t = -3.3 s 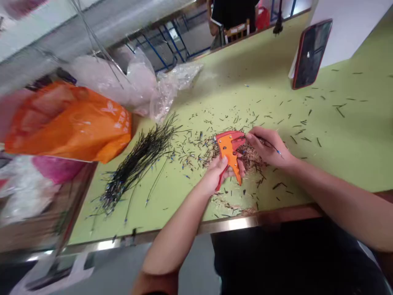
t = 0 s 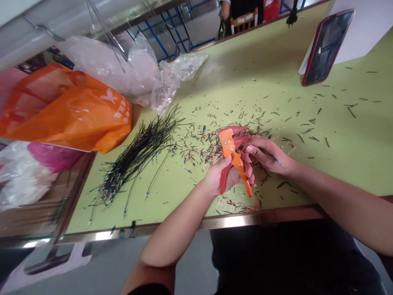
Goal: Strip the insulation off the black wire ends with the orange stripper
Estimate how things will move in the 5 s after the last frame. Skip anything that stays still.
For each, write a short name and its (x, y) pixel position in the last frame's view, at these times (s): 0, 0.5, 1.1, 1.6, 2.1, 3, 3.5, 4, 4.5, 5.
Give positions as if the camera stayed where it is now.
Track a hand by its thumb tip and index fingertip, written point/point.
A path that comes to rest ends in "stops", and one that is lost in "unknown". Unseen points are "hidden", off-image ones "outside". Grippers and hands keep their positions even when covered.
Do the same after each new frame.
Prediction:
thin black wire with blue tip: (260, 148) (257, 150) (255, 149) (254, 150) (258, 146) (265, 139) (271, 139) (265, 139) stops
left hand: (231, 155)/(248, 163) (235, 156)/(246, 168) (233, 154)/(239, 172) (232, 151)/(237, 173) (228, 148)/(244, 164) (238, 155)/(246, 167) (241, 155)/(243, 173) (239, 154)/(243, 171) (241, 154)/(241, 172) (235, 151)/(245, 170)
right hand: (248, 147)/(249, 160) (244, 151)/(247, 163) (242, 150)/(241, 160) (239, 151)/(241, 160) unknown

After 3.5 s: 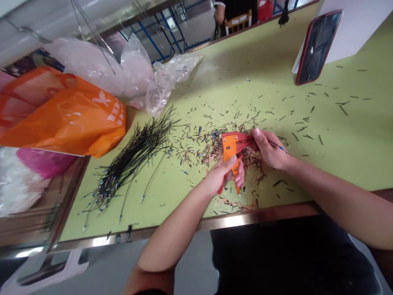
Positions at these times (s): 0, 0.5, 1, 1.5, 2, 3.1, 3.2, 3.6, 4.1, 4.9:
orange and red wire stripper: (230, 154) (229, 154) (228, 154) (230, 153) (226, 151) (229, 153) (229, 153) (228, 154) (227, 152) (172, 140)
thin black wire with blue tip: (265, 138) (260, 138) (258, 139) (259, 138) (261, 138) (260, 138) (260, 139) (260, 139) (257, 136) (302, 93)
left hand: (236, 155)/(239, 172) (234, 154)/(239, 170) (236, 153)/(237, 172) (231, 151)/(241, 170) (226, 150)/(240, 165) (231, 155)/(240, 169) (232, 156)/(239, 170) (233, 155)/(237, 171) (232, 152)/(233, 172) (162, 132)/(184, 145)
right hand: (254, 129)/(258, 147) (247, 133)/(258, 145) (246, 134)/(256, 146) (247, 132)/(257, 145) (249, 132)/(259, 145) (246, 134)/(263, 144) (247, 135)/(262, 145) (247, 134)/(262, 144) (246, 132)/(258, 146) (302, 82)/(296, 109)

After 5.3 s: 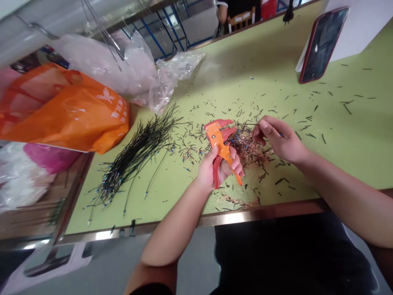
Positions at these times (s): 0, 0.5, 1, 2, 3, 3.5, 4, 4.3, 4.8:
thin black wire with blue tip: (258, 124) (257, 130) (257, 128) (259, 125) (257, 128) (254, 131) stops
left hand: (220, 145)/(233, 159) (224, 150)/(236, 164) (230, 151)/(232, 165) (218, 146)/(229, 165) (225, 156)/(232, 164) (230, 157)/(232, 165) stops
right hand: (261, 123)/(256, 138) (255, 127)/(258, 142) (255, 126)/(260, 142) (260, 121)/(261, 138) (258, 124)/(261, 141) (253, 128)/(259, 144) stops

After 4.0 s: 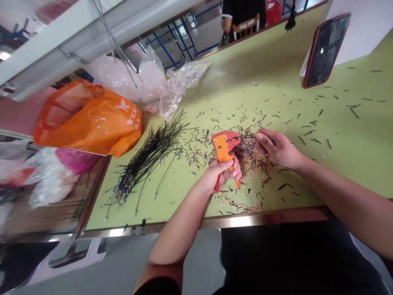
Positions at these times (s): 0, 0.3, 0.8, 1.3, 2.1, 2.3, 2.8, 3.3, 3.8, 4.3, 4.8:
orange and red wire stripper: (223, 155) (224, 155) (222, 155) (223, 153) (183, 146) (218, 154) (218, 156) (224, 158) (221, 155) (225, 162) (223, 163)
thin black wire with blue tip: (257, 137) (257, 137) (256, 136) (258, 134) (270, 123) (273, 120) (262, 139) (259, 133) (255, 137) (247, 147) (245, 149)
left hand: (234, 162)/(234, 169) (236, 162)/(233, 171) (235, 160)/(232, 170) (233, 158)/(233, 169) (187, 145)/(192, 154) (222, 159)/(225, 167) (220, 163)/(229, 170) (234, 174)/(242, 169) (226, 165)/(236, 164) (231, 174)/(240, 177) (232, 173)/(236, 179)

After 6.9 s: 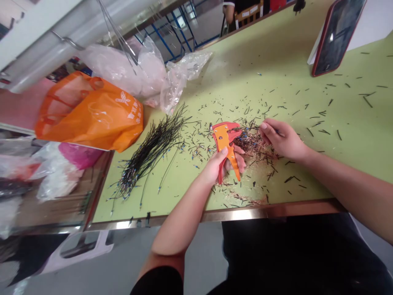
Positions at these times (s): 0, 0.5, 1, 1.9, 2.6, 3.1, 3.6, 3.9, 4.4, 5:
orange and red wire stripper: (225, 146) (234, 151) (231, 150) (229, 150) (176, 138) (229, 151) stops
thin black wire with blue tip: (261, 126) (257, 134) (258, 133) (257, 133) (290, 101) (264, 129) (260, 132) stops
left hand: (226, 147)/(242, 154) (237, 155)/(250, 158) (237, 154)/(246, 159) (239, 155)/(236, 167) (174, 131)/(189, 145) (228, 153)/(241, 165) (232, 157)/(244, 167) (236, 159)/(242, 169) (238, 158)/(239, 170) (235, 157)/(239, 169)
right hand: (260, 123)/(266, 140) (254, 130)/(261, 145) (255, 130)/(263, 145) (252, 132)/(261, 148) (293, 97)/(285, 119) (265, 126)/(268, 143) (258, 131)/(264, 146) stops

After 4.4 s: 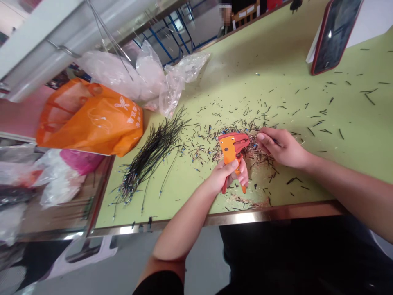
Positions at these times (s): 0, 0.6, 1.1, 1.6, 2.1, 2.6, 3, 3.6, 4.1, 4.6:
orange and red wire stripper: (230, 157) (229, 156) (229, 156) (229, 155) (219, 151) (230, 160) (229, 158) (231, 160) (231, 158) (228, 152)
thin black wire with blue tip: (258, 137) (258, 137) (257, 137) (259, 135) (263, 130) (252, 147) (251, 147) (253, 151) (253, 150) (260, 131)
left hand: (238, 160)/(240, 173) (235, 160)/(240, 172) (236, 160)/(239, 173) (226, 155)/(235, 174) (210, 144)/(228, 164) (219, 155)/(241, 177) (218, 153)/(240, 175) (225, 160)/(240, 183) (226, 156)/(237, 179) (221, 148)/(241, 167)
right hand: (256, 135)/(266, 149) (257, 135)/(266, 150) (255, 136)/(265, 150) (258, 134)/(264, 148) (262, 128)/(264, 143) (247, 152)/(255, 162) (246, 153)/(254, 164) (243, 156)/(251, 164) (243, 155)/(251, 163) (256, 132)/(264, 147)

